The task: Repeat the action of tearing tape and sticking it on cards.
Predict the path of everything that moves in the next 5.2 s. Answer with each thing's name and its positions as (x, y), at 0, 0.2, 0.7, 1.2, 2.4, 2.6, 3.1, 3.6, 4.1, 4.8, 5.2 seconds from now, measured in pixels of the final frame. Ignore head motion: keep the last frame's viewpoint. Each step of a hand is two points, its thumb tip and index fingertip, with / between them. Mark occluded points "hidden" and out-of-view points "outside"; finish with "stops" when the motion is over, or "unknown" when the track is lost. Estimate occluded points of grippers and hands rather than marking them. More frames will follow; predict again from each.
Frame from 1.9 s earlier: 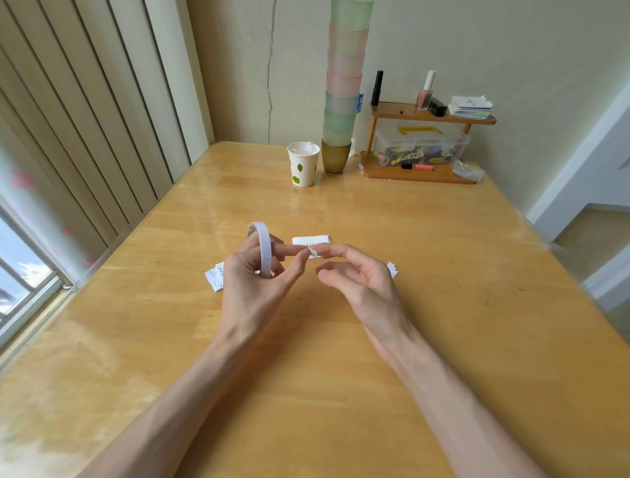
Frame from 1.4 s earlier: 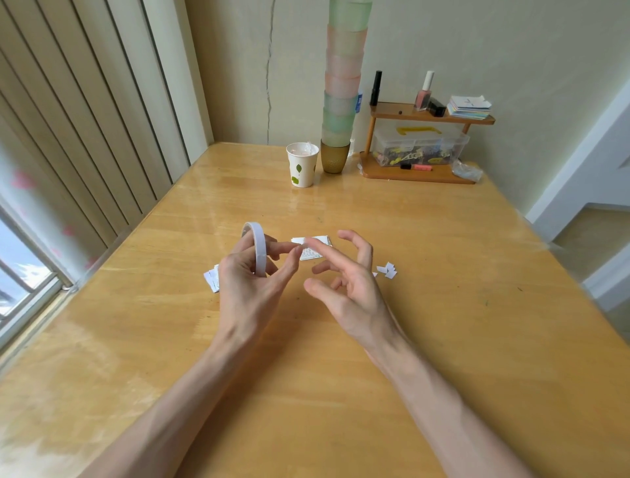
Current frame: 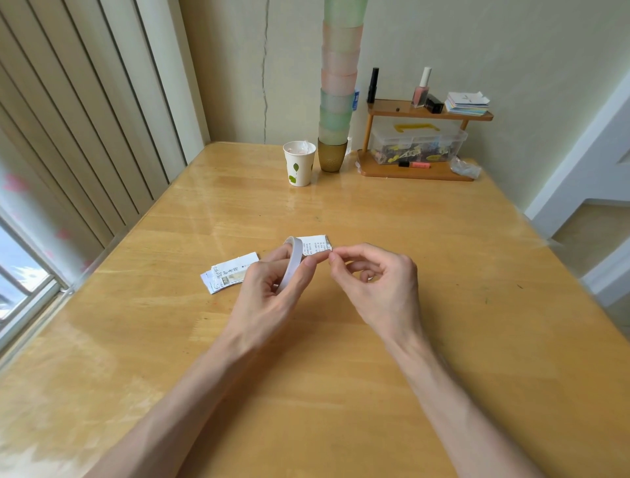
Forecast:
white tape roll: (291, 263) (292, 263) (294, 265) (292, 266) (273, 255) (269, 254) (267, 253) (265, 253) (265, 253) (258, 252) (250, 249)
small white piece of tape backing: (330, 250) (330, 249) (333, 247) (331, 245) (342, 252) (363, 257) (380, 268) (387, 266) hidden hidden hidden
left hand: (314, 251)/(314, 280) (312, 253)/(306, 286) (319, 258)/(338, 277) (319, 268)/(325, 281) (305, 251)/(321, 249) (297, 251)/(312, 246) (294, 251)/(309, 245) (292, 252)/(307, 244) (292, 251)/(307, 246) (287, 249)/(299, 239) (273, 247)/(289, 234)
right hand: (335, 258)/(333, 256) (334, 257)/(332, 255) (337, 256)/(335, 253) (335, 255)/(332, 252) (344, 261)/(348, 262) (369, 263)/(367, 268) (381, 271)/(389, 271) (377, 269)/(383, 259) (372, 261)/(374, 262) (312, 247)/(313, 233) (309, 247)/(316, 254)

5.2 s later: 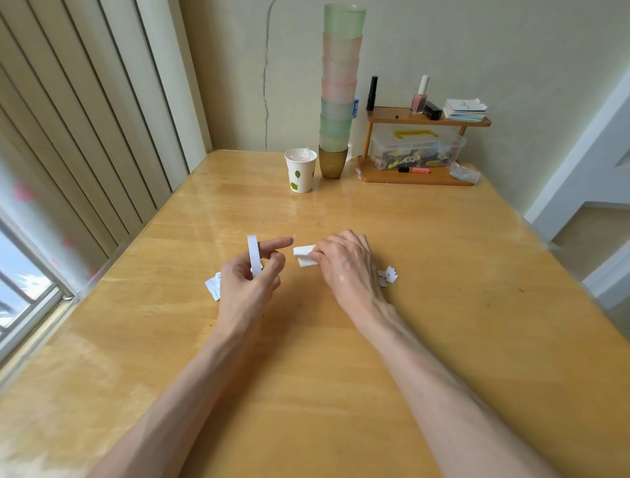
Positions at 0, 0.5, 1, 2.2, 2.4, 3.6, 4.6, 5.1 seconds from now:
white tape roll: (254, 256) (251, 255) (255, 255) (284, 268) (284, 268) (284, 268) (273, 264) (269, 265)
white printed card: (306, 252) (308, 250) (314, 291) (325, 303) stops
left hand: (277, 254)/(292, 241) (275, 254)/(290, 240) (281, 252)/(295, 241) (311, 268)/(322, 275) (313, 268)/(322, 276) (312, 270)/(323, 274) (298, 269)/(290, 288) (290, 271)/(276, 289)
right hand: (312, 253)/(319, 260) (314, 259)/(317, 262) (321, 294)/(328, 294) (334, 277)/(327, 273) (335, 278)/(331, 274) (332, 280)/(333, 275) (336, 266)/(335, 267) (338, 273)/(331, 294)

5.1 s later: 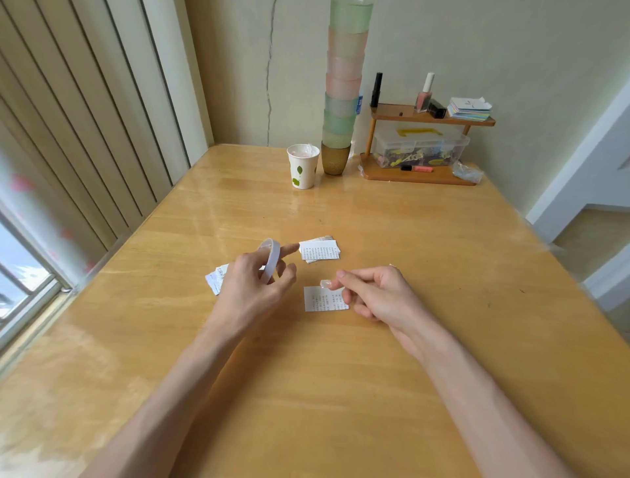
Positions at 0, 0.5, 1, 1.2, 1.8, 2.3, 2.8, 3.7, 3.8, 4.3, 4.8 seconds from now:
white tape roll: (270, 260) (277, 265) (282, 269) (279, 268) (291, 280) (292, 280) (290, 279) (290, 279) (290, 279) (290, 279) (291, 285)
left hand: (291, 267)/(277, 285) (306, 270)/(308, 282) (298, 280)/(312, 299) (294, 281)/(310, 290) (291, 305)/(311, 316) (292, 304)/(312, 314) (291, 304)/(311, 312) (288, 303)/(307, 316) (286, 303)/(305, 316) (288, 304)/(305, 316) (289, 292)/(306, 303)
right hand: (340, 269)/(332, 290) (334, 282)/(328, 300) (338, 284)/(329, 300) (336, 284)/(328, 300) (338, 286)/(327, 300) (338, 286)/(326, 299) (340, 287)/(330, 301) (348, 281)/(343, 296) (336, 279)/(337, 286) (331, 291)/(332, 286) (329, 289)/(331, 284)

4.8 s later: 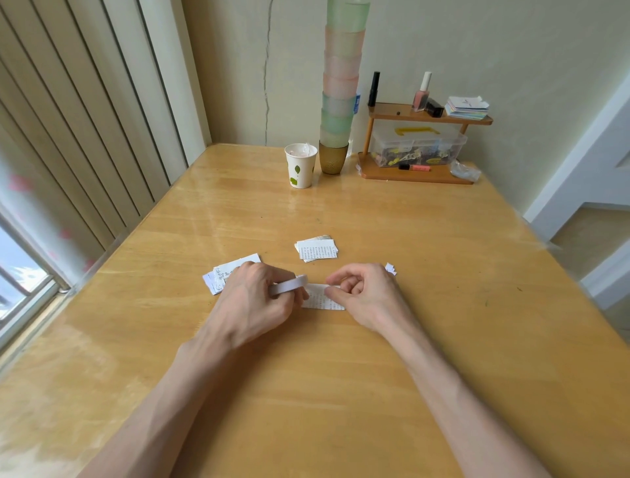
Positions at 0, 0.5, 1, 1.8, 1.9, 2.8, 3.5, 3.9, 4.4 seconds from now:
white tape roll: (288, 285) (290, 278) (282, 273) (282, 272) (282, 272) (282, 272) (275, 263) (261, 253) (264, 252)
white printed card: (322, 298) (323, 300) (328, 300) (326, 300) (325, 300) (323, 312) stops
white printed card: (316, 249) (316, 249) (316, 249) (316, 249) (316, 249) (316, 249) (314, 249) (304, 258) (329, 276)
left hand: (286, 291)/(303, 302) (309, 295)/(306, 308) (324, 305)/(317, 292) (324, 304)/(317, 287) (325, 303)/(318, 287) (318, 310)/(318, 287) (306, 269)/(304, 265) (294, 245)/(293, 254) (296, 249)/(300, 240)
right hand: (327, 288)/(329, 283) (325, 291)/(328, 285) (327, 280)/(332, 274) (323, 277)/(333, 266) (319, 288)/(331, 268) (335, 270)/(333, 258) (315, 256)/(323, 247) (311, 269)/(317, 245) (343, 261)/(341, 265)

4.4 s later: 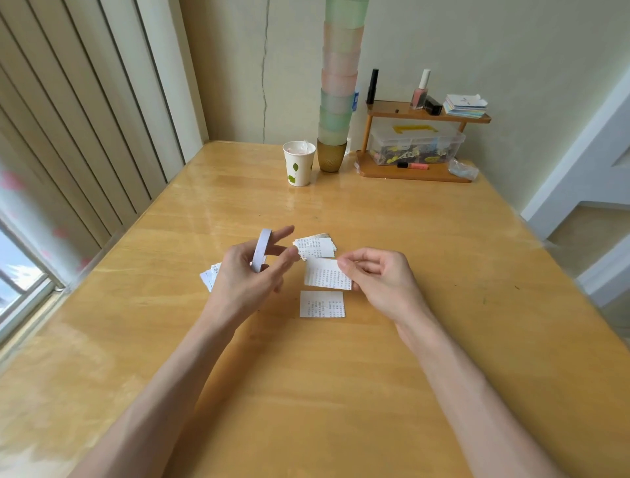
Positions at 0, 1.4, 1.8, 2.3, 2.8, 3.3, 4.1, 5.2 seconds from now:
white tape roll: (262, 250) (262, 258) (267, 261) (277, 265) (282, 269) (282, 270) (279, 270) (283, 264)
white printed card: (328, 274) (322, 301) (321, 302) (322, 302) (322, 302) (323, 302) (322, 304) (319, 273)
left hand: (295, 247)/(298, 238) (293, 289)/(298, 259) (294, 295)/(302, 259) (306, 298)/(309, 272) (308, 302)/(307, 301) (308, 303)/(308, 293) (309, 303)/(314, 276) (316, 264)/(289, 292)
right hand: (342, 259)/(340, 263) (332, 283)/(332, 288) (331, 285)/(331, 290) (330, 285)/(330, 289) (331, 285)/(329, 289) (326, 288)/(329, 288) (320, 298)/(327, 277) (324, 264)/(327, 275)

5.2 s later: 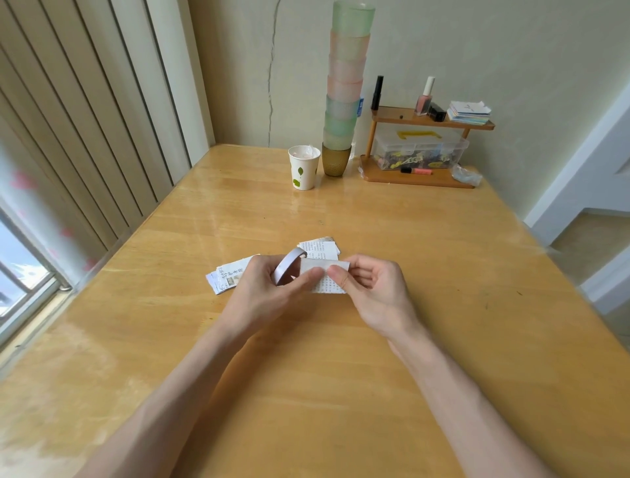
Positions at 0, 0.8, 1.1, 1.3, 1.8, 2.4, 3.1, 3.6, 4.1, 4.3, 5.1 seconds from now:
white tape roll: (288, 266) (288, 265) (288, 263) (288, 263) (287, 262) (285, 263) (287, 267) (285, 264) (280, 263) (280, 262) (247, 241)
white printed card: (324, 276) (325, 265) (323, 267) (323, 266) (322, 268) (324, 273) (326, 267) (324, 262) (318, 265) stops
left hand: (321, 267)/(293, 294) (323, 261)/(317, 282) (321, 261)/(317, 280) (322, 260)/(316, 280) (317, 259)/(310, 280) (316, 258)/(310, 278) (318, 262)/(318, 280) (318, 259)/(321, 270) (311, 249)/(297, 288) (316, 255)/(310, 283) (278, 232)/(279, 236)
right hand: (329, 267)/(331, 278) (331, 262)/(331, 276) (329, 263)/(329, 272) (329, 261)/(329, 270) (326, 263)/(328, 270) (336, 257)/(332, 266) (330, 262)/(330, 274) (325, 265)/(323, 272) (324, 267)/(325, 279) (326, 265)/(325, 271) (332, 264)/(335, 259)

